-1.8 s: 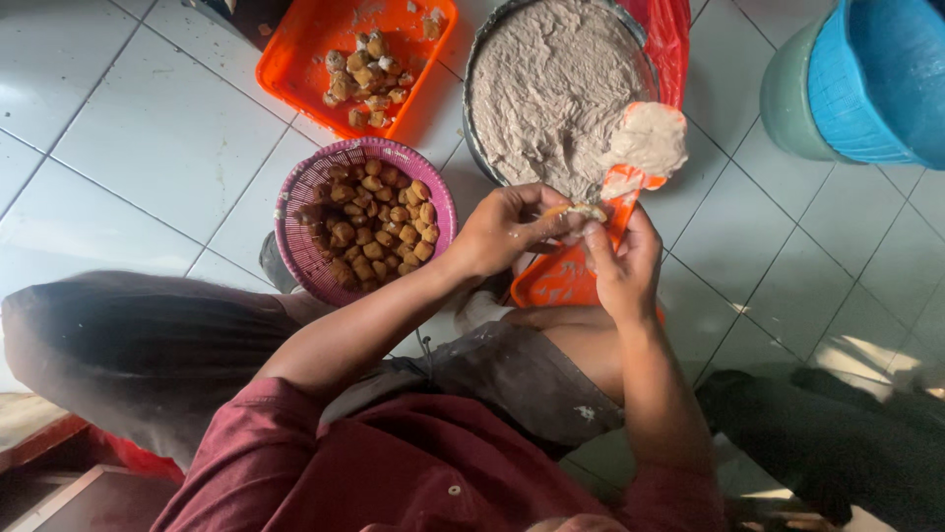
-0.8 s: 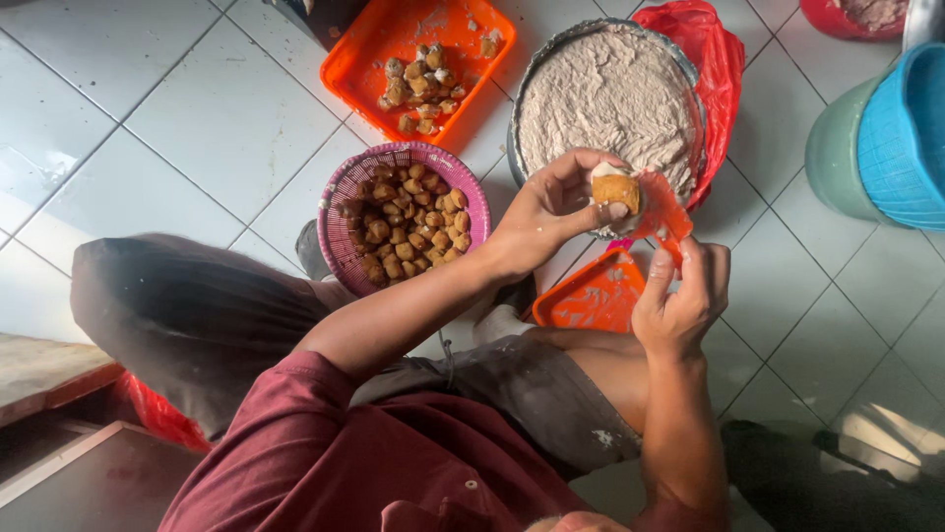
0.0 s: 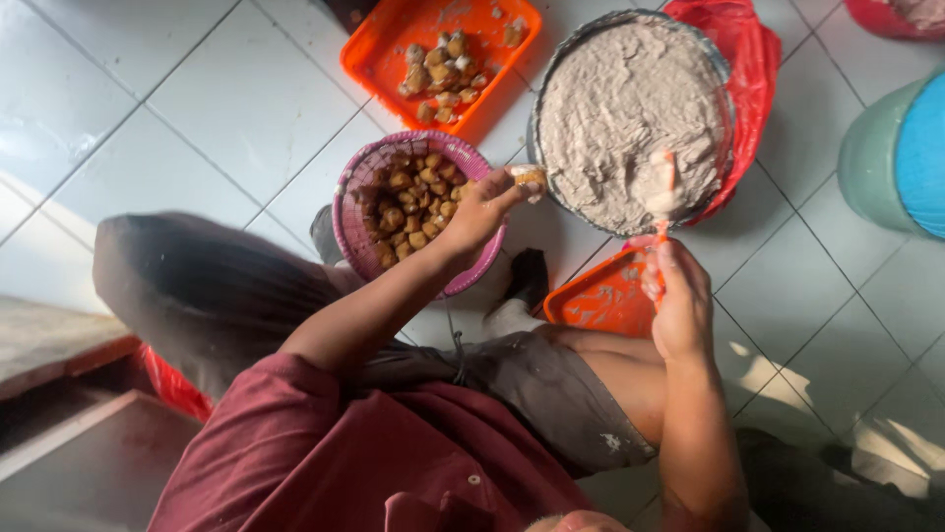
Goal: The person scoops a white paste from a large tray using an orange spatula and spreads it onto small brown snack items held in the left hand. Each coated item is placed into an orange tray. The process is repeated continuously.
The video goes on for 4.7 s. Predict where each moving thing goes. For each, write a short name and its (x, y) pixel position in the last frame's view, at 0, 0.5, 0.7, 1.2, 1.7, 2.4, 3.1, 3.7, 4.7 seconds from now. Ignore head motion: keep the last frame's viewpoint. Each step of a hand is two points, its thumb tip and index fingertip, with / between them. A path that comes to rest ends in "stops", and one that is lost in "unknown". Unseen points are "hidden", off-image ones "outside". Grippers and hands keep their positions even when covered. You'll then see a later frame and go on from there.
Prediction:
orange plastic spatula: (663, 214) (702, 203) (745, 211) (742, 247) (755, 249) (763, 222) (693, 214) (725, 224) (673, 206)
fried tofu puff: hidden hidden hidden hidden hidden hidden (614, 235) (638, 254) (648, 210)
left hand: (526, 190)/(530, 178) (559, 167)/(537, 118) (666, 381)/(677, 363) (724, 427)/(744, 396) (755, 495)/(784, 480) (470, 255)/(462, 233) (594, 238)/(606, 229) (618, 254)/(635, 237) (628, 236)/(646, 202)
right hand: (665, 245)/(638, 245) (701, 239)/(667, 236) (744, 231)/(703, 232) (754, 261)/(715, 260) (776, 266)/(735, 273) (765, 251)/(723, 263) (638, 254)/(652, 248) (653, 262)/(671, 254) (664, 241)/(650, 232)

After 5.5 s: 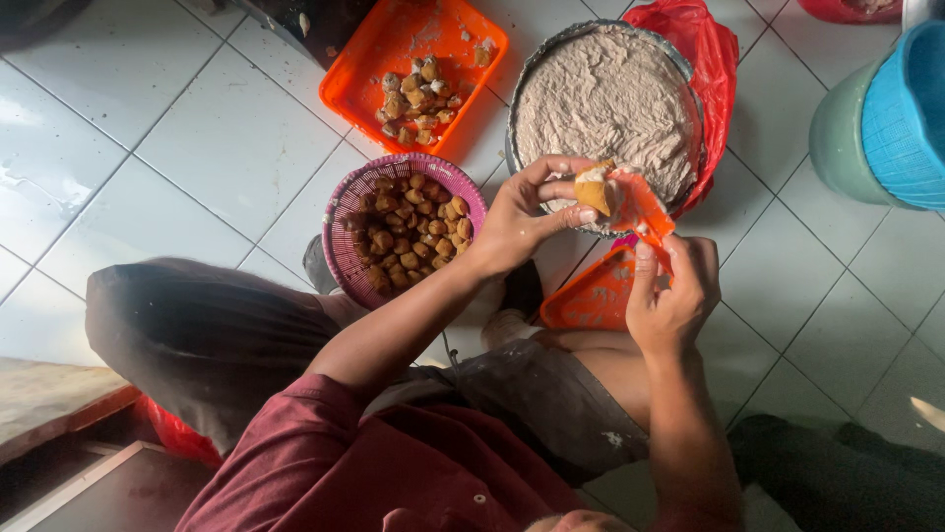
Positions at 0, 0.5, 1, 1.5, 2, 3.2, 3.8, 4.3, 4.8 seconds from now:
orange plastic spatula: (651, 222) (643, 219) (687, 202) (639, 226) (621, 204) (686, 192) (649, 207) (671, 213) (670, 215)
fried tofu puff: (595, 189) (504, 156) hidden hidden hidden (379, 59) stops
fried tofu puff: hidden hidden hidden hidden hidden (627, 233) (594, 164) (600, 201) (563, 150)
left hand: (588, 217)/(596, 177) (500, 172)/(511, 165) (403, 123)/(398, 114) (424, 291)/(429, 260) (421, 282)/(428, 268) (599, 221)/(614, 226) (595, 173)/(604, 172) (590, 215)/(616, 179) (573, 176)/(578, 131)
right hand: (644, 245)/(659, 237) (641, 245)/(650, 238) (691, 229)/(658, 233) (648, 248)/(642, 247) (632, 221)/(620, 223) (648, 225)/(646, 231) (662, 230)/(632, 244) (668, 236)/(672, 228) (663, 241)/(681, 234)

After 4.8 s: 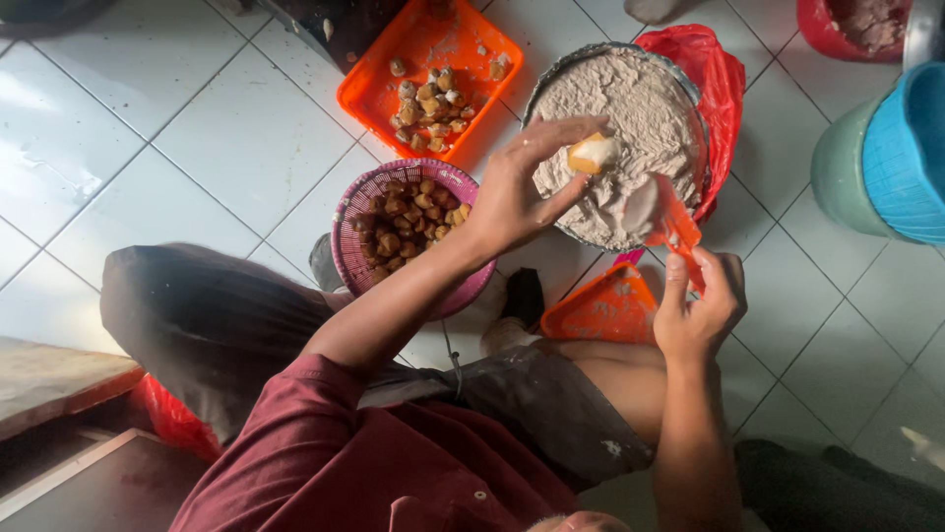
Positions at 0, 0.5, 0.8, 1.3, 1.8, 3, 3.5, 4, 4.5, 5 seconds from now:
orange plastic spatula: (678, 229) (633, 234) (698, 222) (731, 227) (742, 236) (679, 221) (698, 219) (678, 235) (662, 231) (671, 230)
fried tofu puff: (589, 154) (598, 185) (520, 182) hidden hidden (395, 82) stops
fried tofu puff: hidden hidden hidden hidden hidden (625, 241) (634, 255) (621, 206) (633, 204) (622, 187)
left hand: (588, 185)/(595, 143) (589, 203)/(591, 171) (527, 191)/(534, 188) (396, 112)/(397, 101) (464, 254)/(460, 235) (610, 244)/(607, 230) (613, 247)/(621, 234) (601, 211)/(610, 212) (610, 219)/(609, 209) (600, 200)/(616, 195)
right hand: (671, 254)/(688, 248) (638, 255)/(629, 253) (709, 246)/(670, 258) (742, 250)/(703, 269) (752, 263)/(713, 274) (644, 251)/(650, 256) (649, 259)/(660, 253) (680, 254)/(645, 265) (664, 256)/(640, 256) (666, 254)/(672, 246)

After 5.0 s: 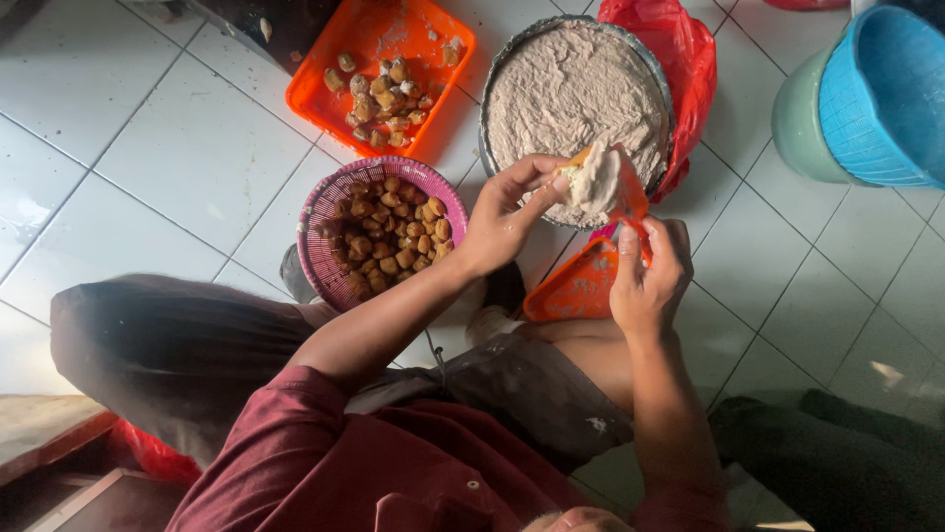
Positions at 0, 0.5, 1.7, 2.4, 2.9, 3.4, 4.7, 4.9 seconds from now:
orange plastic spatula: (631, 204) (622, 212) (641, 205) (645, 211) (628, 213) (623, 208) (623, 210) (615, 218)
fried tofu puff: (577, 167) (561, 180) hidden hidden hidden hidden hidden hidden
fried tofu puff: hidden hidden hidden hidden (468, 242) (564, 258) (572, 200) (557, 201)
left hand: (557, 183)/(572, 175) (564, 198)/(560, 161) (347, 137)/(328, 111) (425, 283)/(426, 275) (479, 246)/(457, 241) (552, 268)/(538, 248) (577, 232)/(574, 168) (579, 221)/(576, 181)
right hand: (628, 228)/(633, 220) (621, 236)/(638, 223) (656, 227)/(620, 238) (665, 231)/(628, 252) (609, 247)/(603, 250) (583, 261)/(590, 251) (617, 236)/(625, 228) (610, 239)/(621, 230)

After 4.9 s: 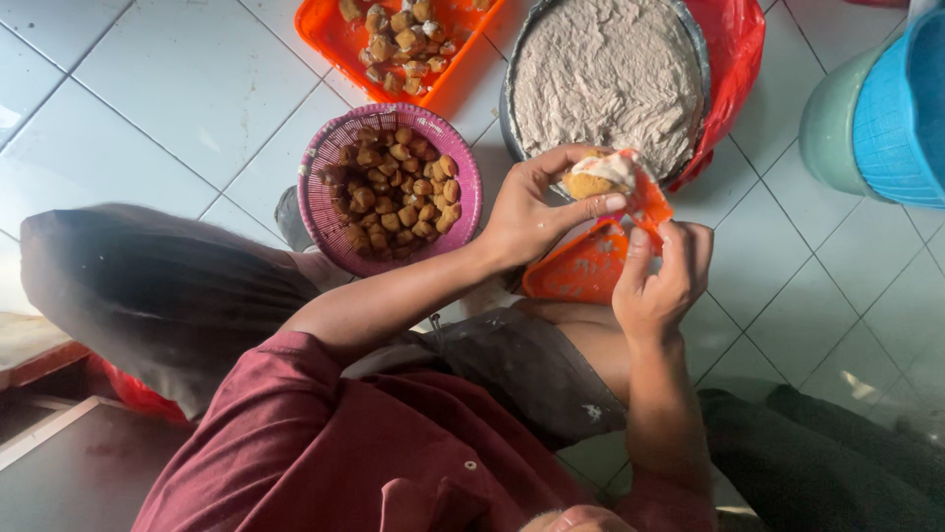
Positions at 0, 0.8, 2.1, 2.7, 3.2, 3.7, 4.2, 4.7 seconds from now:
orange plastic spatula: (648, 207) (650, 184) (612, 183) (788, 111) (674, 144) (691, 145) (673, 156) (644, 158)
fried tofu puff: (592, 180) (477, 153) hidden hidden hidden hidden hidden hidden
fried tofu puff: hidden hidden hidden hidden (587, 161) (620, 178) (600, 113) (615, 110)
left hand: (613, 206)/(616, 162) (490, 158)/(486, 153) (395, 244)/(393, 233) (428, 203)/(426, 193) (596, 172)/(599, 149) (606, 181)/(623, 160) (592, 118)/(589, 119) (603, 148)/(621, 98)
right hand: (640, 228)/(653, 220) (647, 215)/(630, 216) (616, 182)/(608, 185) (771, 144)/(750, 144) (621, 178)/(634, 179) (620, 188)/(640, 183) (644, 184)/(627, 191) (651, 188)/(648, 173)

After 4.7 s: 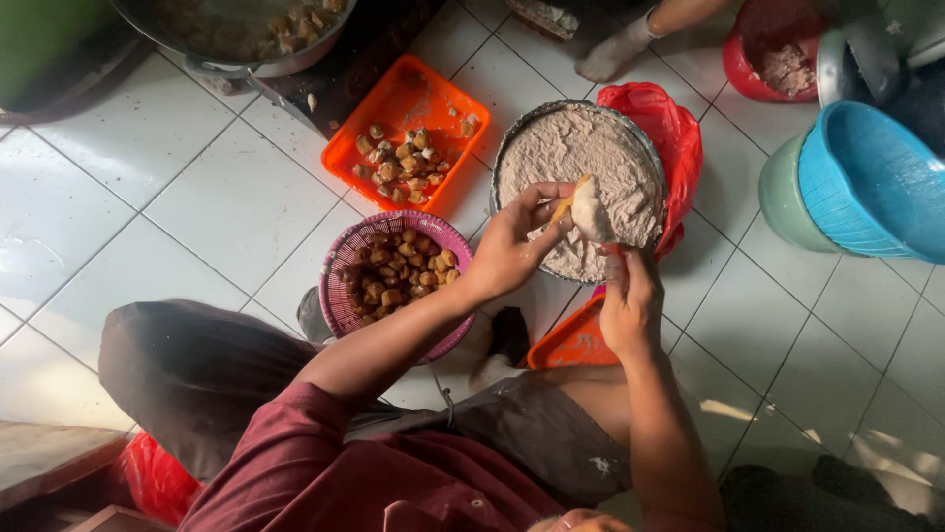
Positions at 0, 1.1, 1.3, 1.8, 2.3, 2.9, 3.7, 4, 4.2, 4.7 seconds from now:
orange plastic spatula: (604, 233) (567, 254) (593, 247) (644, 300) (685, 309) (683, 217) (647, 227) (626, 234) (590, 239) (609, 222)
fried tofu puff: (571, 199) (533, 209) (497, 187) hidden hidden hidden hidden hidden hidden hidden
fried tofu puff: hidden hidden hidden hidden hidden hidden (575, 259) (567, 231) (546, 207) (583, 215)
left hand: (567, 228)/(575, 191) (544, 223)/(543, 193) (515, 199)/(514, 184) unknown
right hand: (614, 256)/(610, 245) (584, 273)/(568, 275) (608, 267)/(578, 282) (680, 237)/(648, 249) (727, 278)/(704, 283) (687, 235)/(658, 239) (594, 262)/(607, 256) (601, 257)/(596, 265) (605, 254)/(570, 273) (611, 248)/(602, 239)

